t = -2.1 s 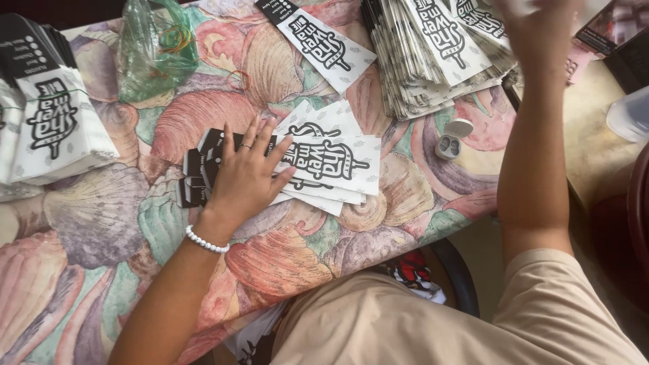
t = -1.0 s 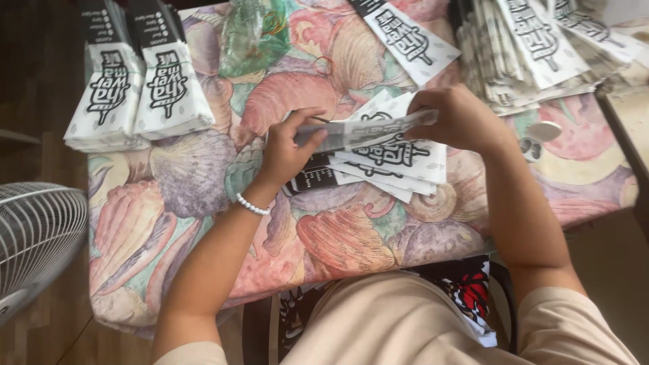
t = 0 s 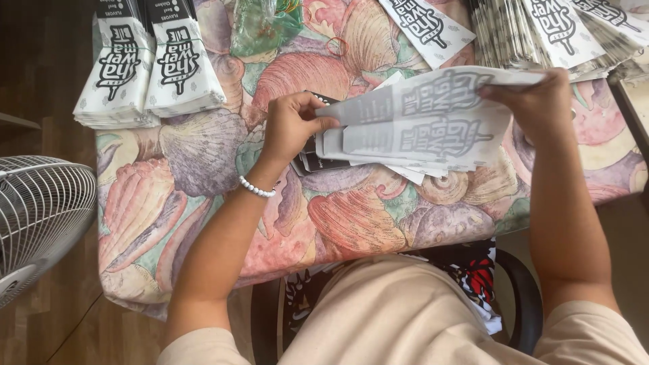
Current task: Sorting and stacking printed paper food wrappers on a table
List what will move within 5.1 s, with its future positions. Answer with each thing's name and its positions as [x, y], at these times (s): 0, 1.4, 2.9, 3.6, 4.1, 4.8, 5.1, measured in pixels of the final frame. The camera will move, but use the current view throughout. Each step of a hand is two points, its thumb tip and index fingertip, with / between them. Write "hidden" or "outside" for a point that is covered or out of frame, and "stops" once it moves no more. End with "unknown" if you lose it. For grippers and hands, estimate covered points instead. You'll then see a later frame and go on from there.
printed paper wrapper bunch: [421, 120] [443, 122] [381, 131] [381, 131] [381, 131] hidden hidden
printed paper wrapper bunch: hidden hidden [547, 27] [554, 32] [451, 85] [413, 118] [414, 120]
left hand: [341, 123]/[326, 116] [311, 117]/[329, 124] [364, 135]/[372, 111] [347, 130]/[359, 128] [349, 124]/[332, 70] [339, 113]/[340, 95] [345, 111]/[329, 103]
right hand: [482, 94]/[493, 85] [508, 119]/[506, 104] [519, 61]/[519, 43] [521, 76]/[538, 37] [497, 108]/[506, 89] [474, 98]/[481, 87] [483, 105]/[493, 96]

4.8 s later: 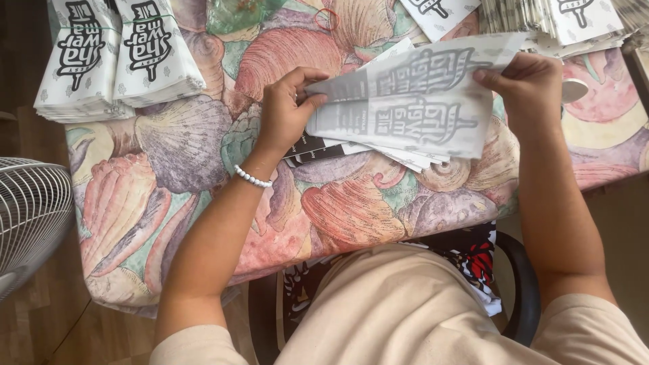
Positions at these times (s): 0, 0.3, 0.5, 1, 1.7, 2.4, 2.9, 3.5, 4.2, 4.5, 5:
printed paper wrapper bunch: [408, 101] [409, 103] [453, 99] [432, 128] [520, 95] [372, 120] [372, 120] [372, 120] hidden hidden hidden
printed paper wrapper bunch: hidden hidden hidden hidden hidden hidden [569, 11] [393, 99] [406, 120] [504, 75] [418, 79]
left hand: [327, 99]/[328, 78] [334, 96]/[316, 87] [304, 91]/[318, 87] [297, 99]/[314, 113] [341, 136]/[336, 119] [375, 149]/[381, 108] [338, 96]/[347, 83] [337, 88]/[323, 37] [350, 100]/[336, 95] [317, 93]/[332, 95] [345, 93]/[330, 48]
right hand: [474, 77]/[482, 64] [484, 84]/[495, 74] [543, 76]/[562, 93] [501, 106]/[504, 105] [598, 85]/[592, 72] [512, 55]/outside [594, 29]/[596, 34] [475, 117]/[486, 111] [471, 106]/[480, 96] [609, 92]/[604, 86] [490, 94]/[490, 91]

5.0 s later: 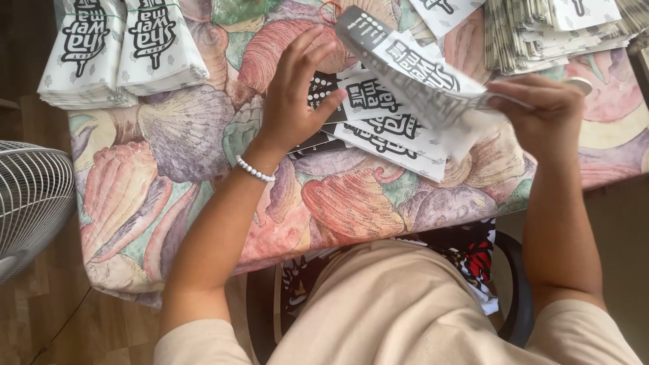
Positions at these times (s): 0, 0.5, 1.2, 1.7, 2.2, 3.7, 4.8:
printed paper wrapper bunch: [421, 76] [460, 119] [367, 145] [356, 129] [356, 129] hidden hidden
printed paper wrapper bunch: hidden hidden hidden [558, 12] hidden [518, 57] hidden
left hand: [347, 88]/[333, 42] [336, 104]/[349, 98] [374, 130]/[385, 89] [356, 114]/[361, 87] [356, 109]/[347, 71] [323, 142]/[342, 128] [335, 100]/[336, 99]
right hand: [492, 93]/[492, 89] [575, 90]/[567, 68] [466, 157]/[448, 108] [574, 19]/[603, 43] unknown

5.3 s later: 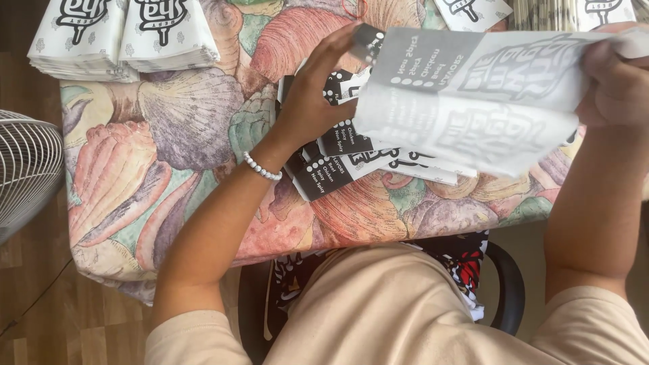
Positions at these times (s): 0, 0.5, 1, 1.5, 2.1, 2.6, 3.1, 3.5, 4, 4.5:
printed paper wrapper bunch: [472, 96] [446, 108] [465, 125] [429, 102] [445, 97] [420, 83] stops
printed paper wrapper bunch: hidden hidden hidden hidden hidden [594, 33] [608, 16] [620, 2] outside [454, 21]
left hand: [371, 94]/[360, 30] [346, 89]/[348, 76] [366, 140]/[357, 124] [398, 213]/[411, 137] [391, 175]/[425, 111] [388, 155]/[399, 105] [371, 135]/[394, 73] [371, 123]/[401, 73] [372, 120]/[406, 66] [373, 53]/outside
right hand: [596, 39]/[573, 41] [528, 85]/[524, 80] [604, 109]/[585, 95] [496, 154]/[447, 137] [546, 58]/[582, 29] [640, 34]/[630, 28] unknown

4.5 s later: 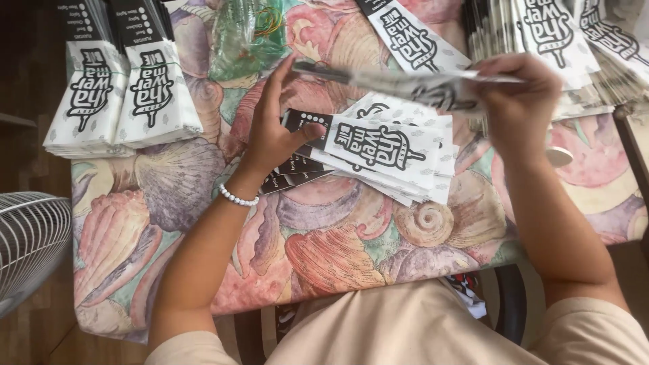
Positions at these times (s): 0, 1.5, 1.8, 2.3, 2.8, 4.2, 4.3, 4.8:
printed paper wrapper bunch: [406, 83] [427, 108] [404, 137] [459, 88] [387, 141] [370, 159] [370, 159] hidden
printed paper wrapper bunch: hidden hidden hidden hidden hidden [473, 73] [428, 101] [374, 137]
left hand: [321, 128]/[291, 58] [293, 139]/[315, 143] [317, 129]/[300, 83] [311, 118]/[313, 116] [284, 113]/[300, 112] [324, 116]/[309, 74] [324, 116]/[305, 69] [329, 118]/[320, 106]
right hand: [479, 85]/[487, 73] [499, 95]/[515, 71] [472, 115]/[474, 103] [557, 67]/[554, 69] [459, 123]/[448, 124] [536, 87]/[562, 76] [501, 104]/[519, 91] [453, 129]/[453, 98]

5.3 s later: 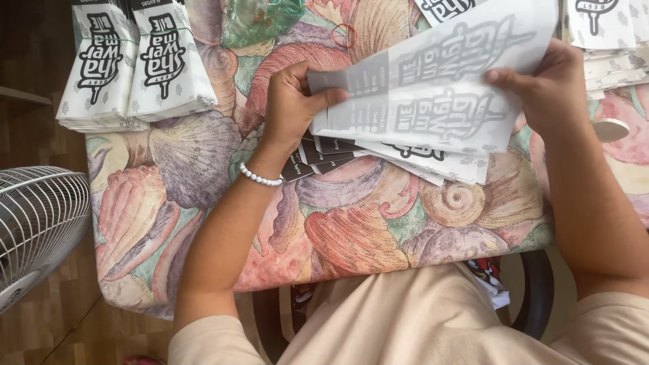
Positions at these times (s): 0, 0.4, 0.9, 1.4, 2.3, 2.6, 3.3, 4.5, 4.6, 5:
printed paper wrapper bunch: [431, 86] [427, 95] [445, 95] [481, 137] [408, 124] [408, 124] [408, 124] hidden hidden hidden
printed paper wrapper bunch: hidden hidden hidden hidden [596, 1] [576, 9] [449, 95] [416, 102] [424, 94] [475, 88]
left hand: [347, 93]/[337, 77] [340, 94]/[323, 90] [297, 104]/[327, 112] [353, 121]/[367, 94] [375, 142]/[386, 113] [370, 128]/[361, 117] [352, 115]/[359, 78] [340, 92]/[324, 79] [334, 91]/[326, 76] [328, 106]/[342, 120]
right hand: [487, 81]/[499, 56] [506, 74]/[520, 59] [527, 76]/[539, 64] [548, 88]/[534, 83] [554, 69]/outside [570, 54]/[572, 37] [532, 79]/[543, 50] [498, 70]/[513, 60] [537, 58]/[554, 48] [623, 46]/[623, 47]

